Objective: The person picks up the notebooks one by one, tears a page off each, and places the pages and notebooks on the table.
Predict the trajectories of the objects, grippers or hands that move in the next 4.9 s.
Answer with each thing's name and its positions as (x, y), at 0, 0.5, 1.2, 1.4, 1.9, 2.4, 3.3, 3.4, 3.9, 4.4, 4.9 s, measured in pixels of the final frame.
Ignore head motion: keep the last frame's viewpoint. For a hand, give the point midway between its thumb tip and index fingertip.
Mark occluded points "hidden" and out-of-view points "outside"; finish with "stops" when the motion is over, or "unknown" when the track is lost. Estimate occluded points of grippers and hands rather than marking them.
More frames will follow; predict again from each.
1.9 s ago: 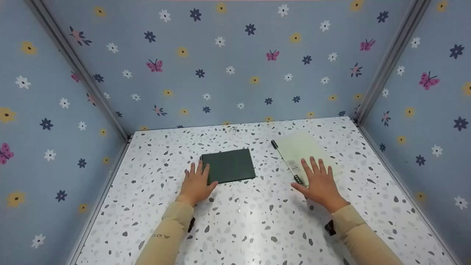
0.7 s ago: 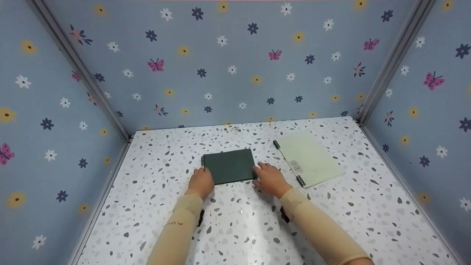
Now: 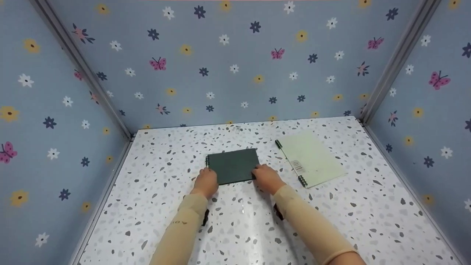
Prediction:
dark green spiral notebook: (234, 166) (247, 171) (261, 182) (261, 181) (260, 181) (261, 180) (258, 174) (257, 174) (254, 181) (236, 182) (235, 183)
left hand: (209, 175) (220, 177) (232, 188) (232, 188) (241, 185) (246, 186) (256, 165) (256, 164) (224, 151) (181, 163) (181, 184)
right hand: (250, 174) (265, 180) (278, 190) (276, 188) (273, 180) (277, 168) (262, 149) (264, 148) (265, 169) (265, 177) (265, 177)

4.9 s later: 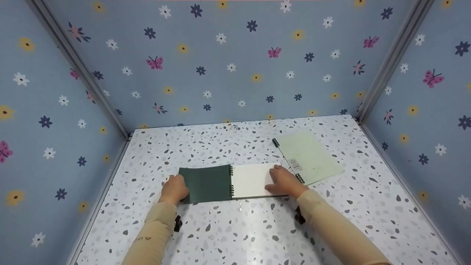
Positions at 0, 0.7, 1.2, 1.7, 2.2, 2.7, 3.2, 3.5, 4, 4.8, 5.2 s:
left hand: (178, 183) (212, 175) (213, 175) (213, 174) (213, 175) (214, 175) (219, 172) stops
right hand: (262, 175) (261, 172) (260, 173) (257, 170) (271, 159) (268, 160) (272, 165) (273, 167) (274, 171) (273, 175) (270, 177)

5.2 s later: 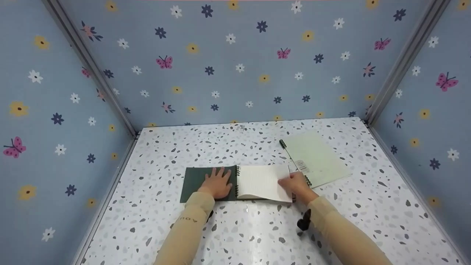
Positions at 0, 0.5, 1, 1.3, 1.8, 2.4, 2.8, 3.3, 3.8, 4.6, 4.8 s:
white lined notebook page: (265, 183) (265, 183) (267, 184) (266, 184) (268, 185) (269, 187) (271, 189) (281, 193) (282, 199) (271, 215) (272, 215)
left hand: (226, 173) (225, 173) (226, 173) (225, 173) (225, 175) (226, 176) (225, 176) (227, 177) (230, 184) (227, 176) (215, 172)
right hand: (277, 178) (275, 179) (279, 180) (276, 180) (277, 184) (281, 189) (285, 190) (291, 192) (291, 193) (285, 208) (285, 208)

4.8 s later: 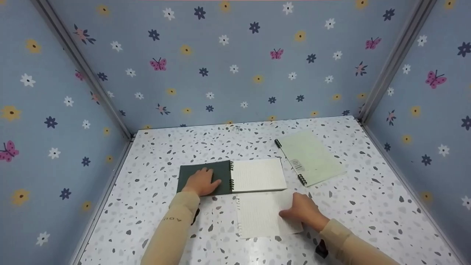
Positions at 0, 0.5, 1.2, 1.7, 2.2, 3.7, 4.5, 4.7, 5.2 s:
dark green spiral notebook: (232, 177) (232, 177) (232, 177) (232, 176) (239, 174) (258, 173) (250, 173) (241, 173) (216, 173)
left hand: (211, 172) (189, 179) (182, 177) (176, 161) (203, 141) (240, 176) (231, 185) (221, 185) (195, 185)
right hand: (281, 207) (282, 190) (268, 183) (267, 183) (263, 169) (280, 170) (271, 176) (264, 176) (269, 174)

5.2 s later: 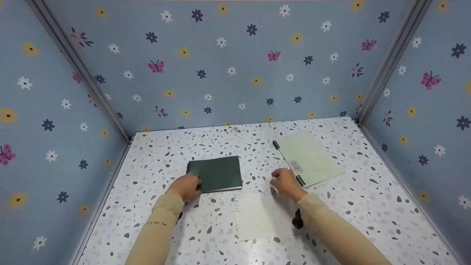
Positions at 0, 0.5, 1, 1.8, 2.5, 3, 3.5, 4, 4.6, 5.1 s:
dark green spiral notebook: (215, 174) (203, 174) stops
pale green spiral notebook: (308, 160) (308, 160) (308, 160) (306, 158) (287, 157) (272, 162) (264, 167) stops
left hand: (194, 187) (183, 185) (192, 178) (210, 175) (230, 171) (245, 176) (250, 182) stops
right hand: (267, 175) (280, 169) (301, 160) (316, 166) (293, 170) (276, 178) (269, 182) (270, 171) (269, 170) (279, 167)

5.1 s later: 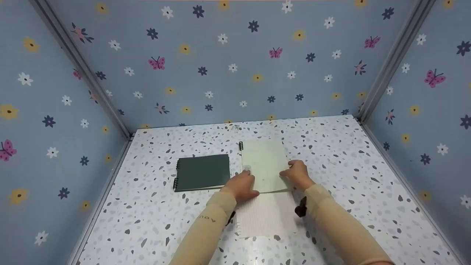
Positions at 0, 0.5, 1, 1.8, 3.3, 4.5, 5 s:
pale green spiral notebook: (265, 165) (266, 163) (263, 159) (262, 160) (242, 168) (244, 170) (245, 173)
left hand: (250, 183) (253, 180) (261, 169) (259, 161) (198, 174) (223, 174) (225, 172)
right hand: (280, 165) (281, 163) (271, 150) (271, 162) (271, 174) (269, 165) (270, 163)

